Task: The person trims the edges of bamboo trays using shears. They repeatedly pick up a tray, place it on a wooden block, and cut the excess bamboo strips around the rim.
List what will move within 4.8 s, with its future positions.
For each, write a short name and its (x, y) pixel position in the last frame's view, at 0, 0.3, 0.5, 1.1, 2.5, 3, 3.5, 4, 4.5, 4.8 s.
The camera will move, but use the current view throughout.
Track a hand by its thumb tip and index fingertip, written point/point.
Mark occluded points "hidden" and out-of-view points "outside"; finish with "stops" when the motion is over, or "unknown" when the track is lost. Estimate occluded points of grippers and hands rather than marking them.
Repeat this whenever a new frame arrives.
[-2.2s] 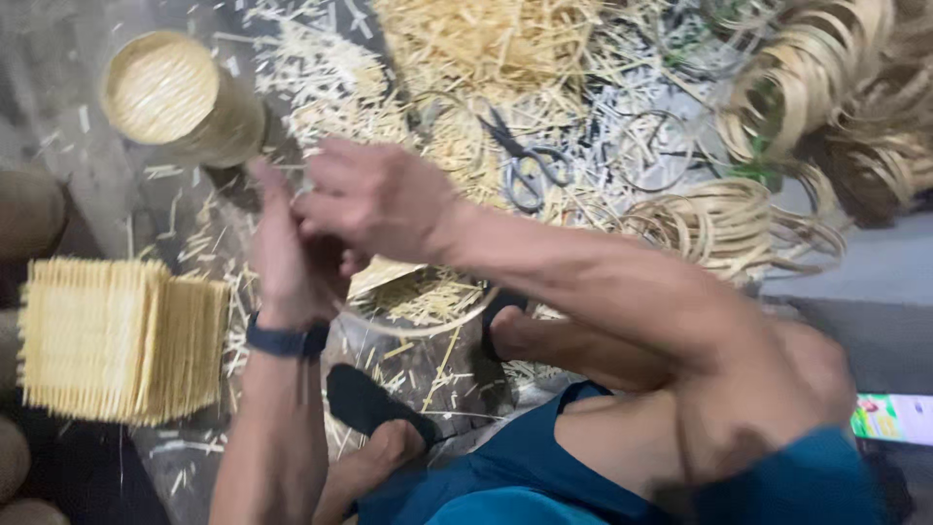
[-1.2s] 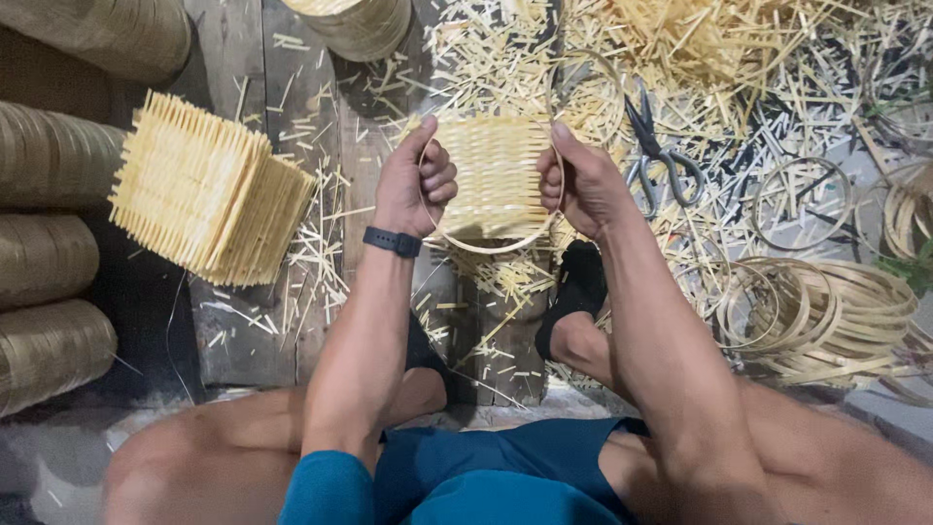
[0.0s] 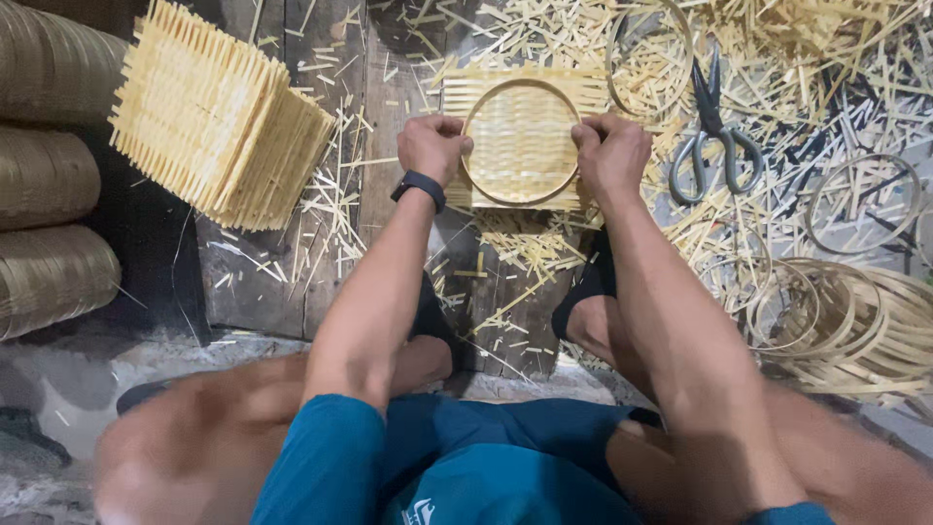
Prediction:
woven bamboo tray mat: (520, 139) (520, 139) (520, 139) (528, 150) (525, 158) (516, 165) (513, 158) (532, 154) (528, 170) (508, 157)
round dark wooden block: hidden hidden hidden hidden hidden hidden hidden hidden (527, 162) (506, 151)
left hand: (468, 144)/(460, 128) (471, 143)/(461, 134) (472, 151)/(460, 141) (475, 158)/(463, 151) (523, 93)/(512, 109) (511, 94)/(500, 98) (472, 116)/(469, 130) (538, 136)/(538, 96) (477, 208)/(481, 197) (428, 169)/(424, 165)
right hand: (580, 129)/(585, 122) (581, 128)/(589, 121) (582, 131)/(589, 124) (584, 136)/(594, 129) (546, 79)/(562, 80) (532, 64)/(534, 84) (494, 77)/(512, 87) (702, 117)/(718, 125) (627, 217)/(655, 163) (472, 185)/(489, 108)

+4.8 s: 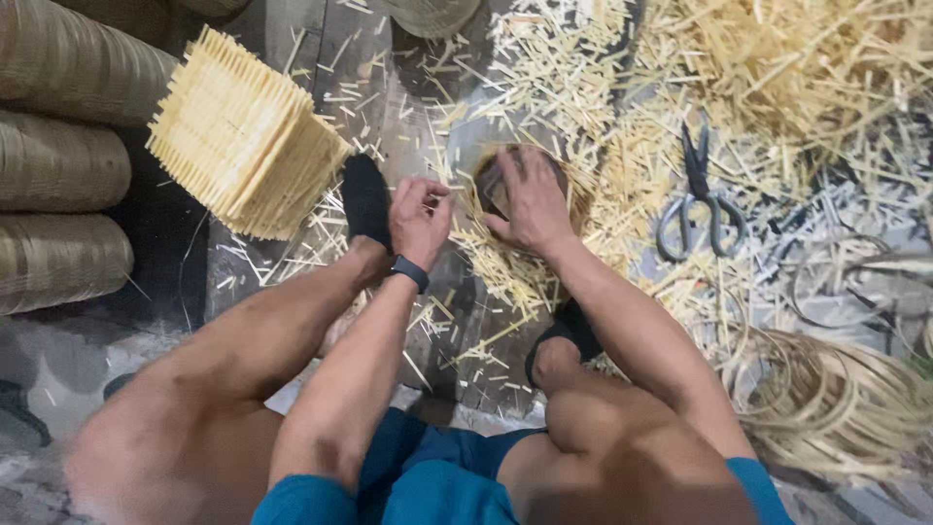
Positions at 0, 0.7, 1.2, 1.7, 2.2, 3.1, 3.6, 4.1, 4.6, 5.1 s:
woven bamboo tray mat: (522, 193) (554, 194) (559, 197) (559, 198) (559, 206) (564, 199) (563, 205) (563, 200) (571, 204) (573, 203)
round dark wooden block: (520, 187) (555, 196) (563, 200) (563, 200) (562, 210) (566, 202) (569, 209) (564, 204) (572, 208) (575, 208)
large metal shears: (698, 194) (702, 180) (688, 224) (617, 219) (631, 220) (622, 211) (635, 212) (621, 206) (626, 212) (627, 219)
left hand: (447, 196)/(443, 192) (567, 219)/(530, 174) (573, 236)/(567, 178) (573, 233)/(547, 175) (560, 244)/(561, 179) (583, 237)/(570, 178) (572, 251)/(584, 194) (588, 233)/(548, 171) (578, 252)/(588, 179) (581, 240)/(561, 170)
right hand: (486, 215)/(508, 146) (651, 190)/(678, 175) (671, 266)/(670, 253) (638, 240)/(661, 233) (648, 240)/(664, 233) (649, 232)/(669, 231) (649, 219)/(673, 210) (632, 237)/(671, 218) (658, 224)/(671, 224) (636, 247)/(672, 238)

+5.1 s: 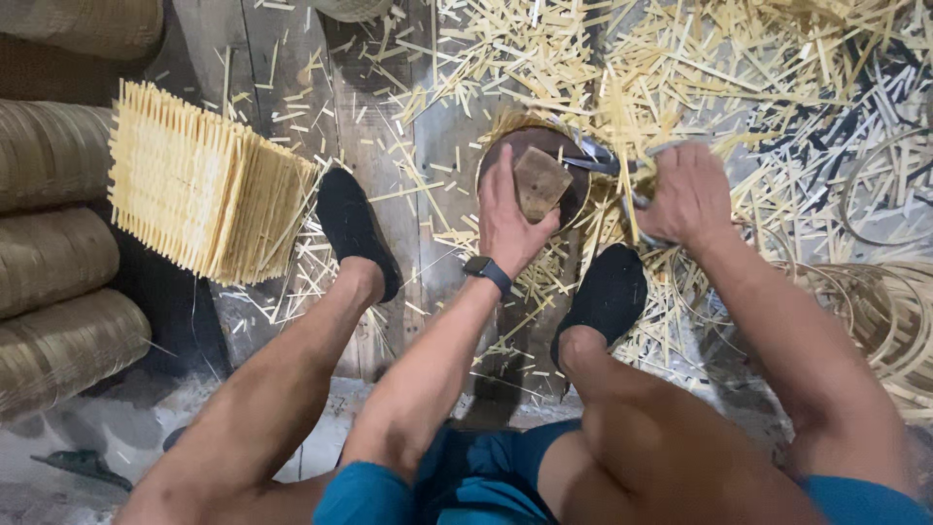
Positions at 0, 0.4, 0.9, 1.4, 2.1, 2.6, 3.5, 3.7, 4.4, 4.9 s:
round dark wooden block: (536, 178) (535, 183) (534, 187) (530, 186) (551, 212) (565, 200) (564, 179) (556, 172) (534, 142) (546, 137)
large metal shears: (615, 165) (606, 164) (612, 157) (633, 161) (670, 147) stops
left hand: (551, 211)/(508, 141) (539, 220)/(528, 147) (527, 219)/(544, 153) (550, 231)/(553, 167) (534, 165)/(520, 164) (528, 157)/(510, 139) (554, 201)/(553, 215) (543, 195)/(550, 223) (588, 122)/(583, 111) (575, 123)/(576, 115)
right hand: (628, 198)/(670, 177) (627, 191)/(670, 166) (630, 167)/(667, 166) (637, 168)/(669, 173) (582, 183)/(594, 187) (564, 162)/(570, 167) (524, 181)/(534, 176) (523, 179)/(533, 173) (525, 183)/(534, 168) (513, 194)/(521, 172)

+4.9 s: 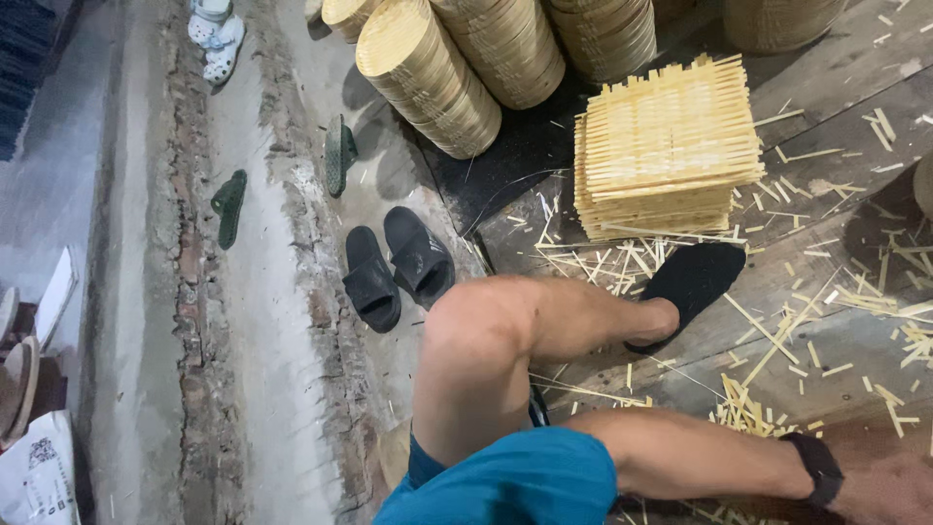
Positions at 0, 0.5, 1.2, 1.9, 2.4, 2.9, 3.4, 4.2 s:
thin bamboo ring: hidden (816, 388) outside outside outside stops
woven bamboo tray mat: hidden (816, 388) outside outside outside stops
round dark wooden block: (882, 449) outside outside outside outside (867, 429) (867, 429) hidden
woven bamboo tray mat: (672, 128) (672, 128) (672, 128) (672, 128) (672, 128) (653, 141) (693, 86) (896, 448)
left hand: (904, 469)/(905, 464) (765, 339)/(766, 350) (884, 348)/(916, 348) (932, 190)/outside (919, 438)/(901, 427) (658, 201)/(668, 137) (710, 71)/(710, 75) (801, 385)/(799, 368)
right hand: (834, 452)/(852, 447) outside outside outside outside (875, 523)/(862, 519) outside (898, 506)/(914, 509)

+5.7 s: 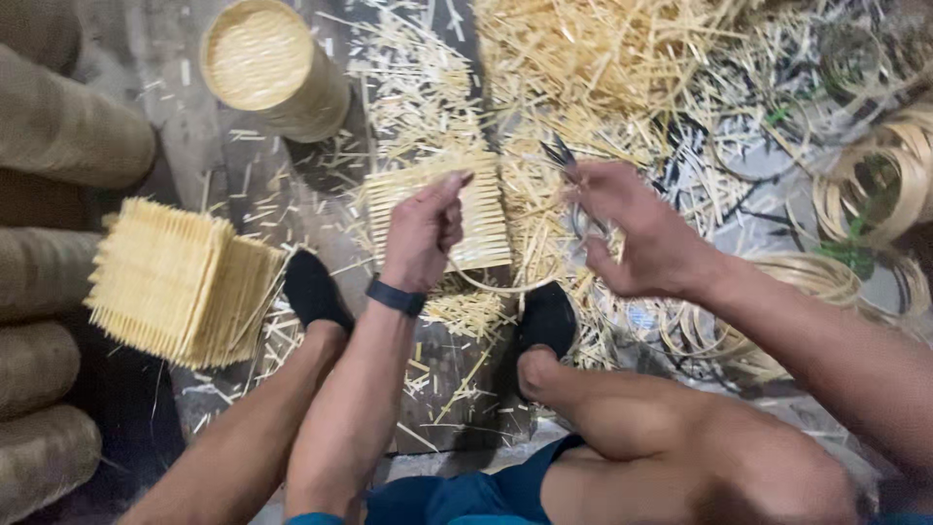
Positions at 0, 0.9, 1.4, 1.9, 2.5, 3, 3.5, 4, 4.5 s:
woven bamboo tray mat: (437, 214) (437, 214) (437, 214) (437, 214) (437, 214) (437, 214) (437, 214) (443, 223) (453, 225)
thin bamboo ring: (513, 226) (424, 234) (427, 252) (420, 212) (436, 225) (439, 224) (441, 224) (442, 229) (450, 231)
left hand: (453, 178)/(471, 178) (343, 185)/(386, 200) (360, 184)/(354, 218) (346, 196)/(357, 195) (392, 233)/(381, 226) (394, 232)/(385, 231) (396, 233)/(389, 230) (408, 195)/(400, 185) (429, 185)/(429, 185)
right hand: (582, 240)/(561, 201) (418, 181)/(442, 149) (466, 168)/(490, 216) (478, 196)/(484, 191) (480, 212)/(486, 205) (482, 213)/(486, 206) (484, 215)/(489, 211) (461, 253)/(467, 273) (448, 278)/(455, 295)

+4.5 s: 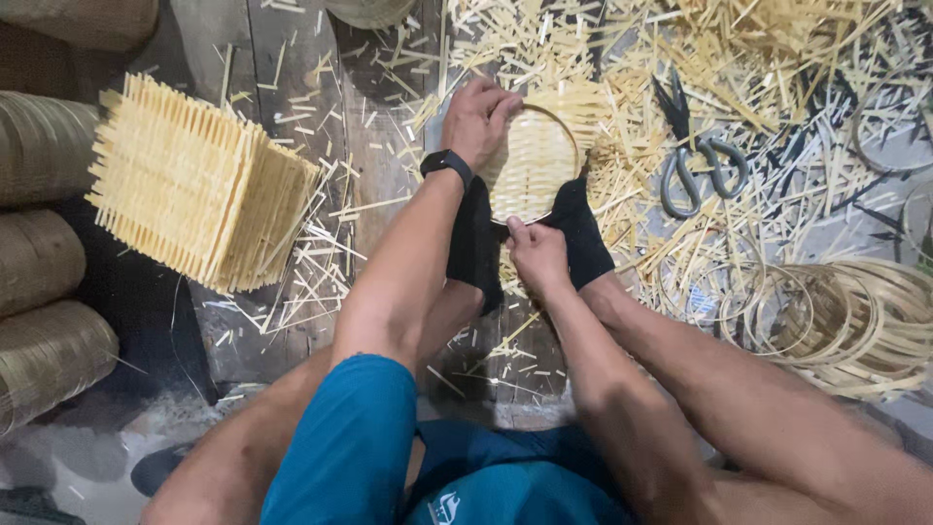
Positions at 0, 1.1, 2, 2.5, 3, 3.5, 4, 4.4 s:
round dark wooden block: hidden hidden (518, 176) (540, 158) (543, 178) (545, 174) (553, 186) (554, 181)
large metal shears: (690, 146) (690, 146) (672, 145) (667, 176) (591, 170) (607, 173) stops
woven bamboo tray mat: (531, 157) (505, 157) (521, 184) (537, 154) (538, 171) (541, 173) (549, 182) (550, 178)
thin bamboo ring: (525, 163) (508, 152) hidden hidden hidden hidden hidden hidden
left hand: (515, 100)/(513, 99) (461, 125)/(466, 138) (507, 221)/(498, 195) (541, 198)/(537, 144) (550, 208)/(542, 149) (563, 210)/(545, 145) (555, 225)/(552, 143) (574, 215)/(532, 143)
right hand: (510, 219)/(512, 240) (480, 99)/(501, 105) (680, 194)/(707, 175) (660, 219)/(674, 200) (613, 192)/(645, 174) (633, 191)/(655, 180) stops

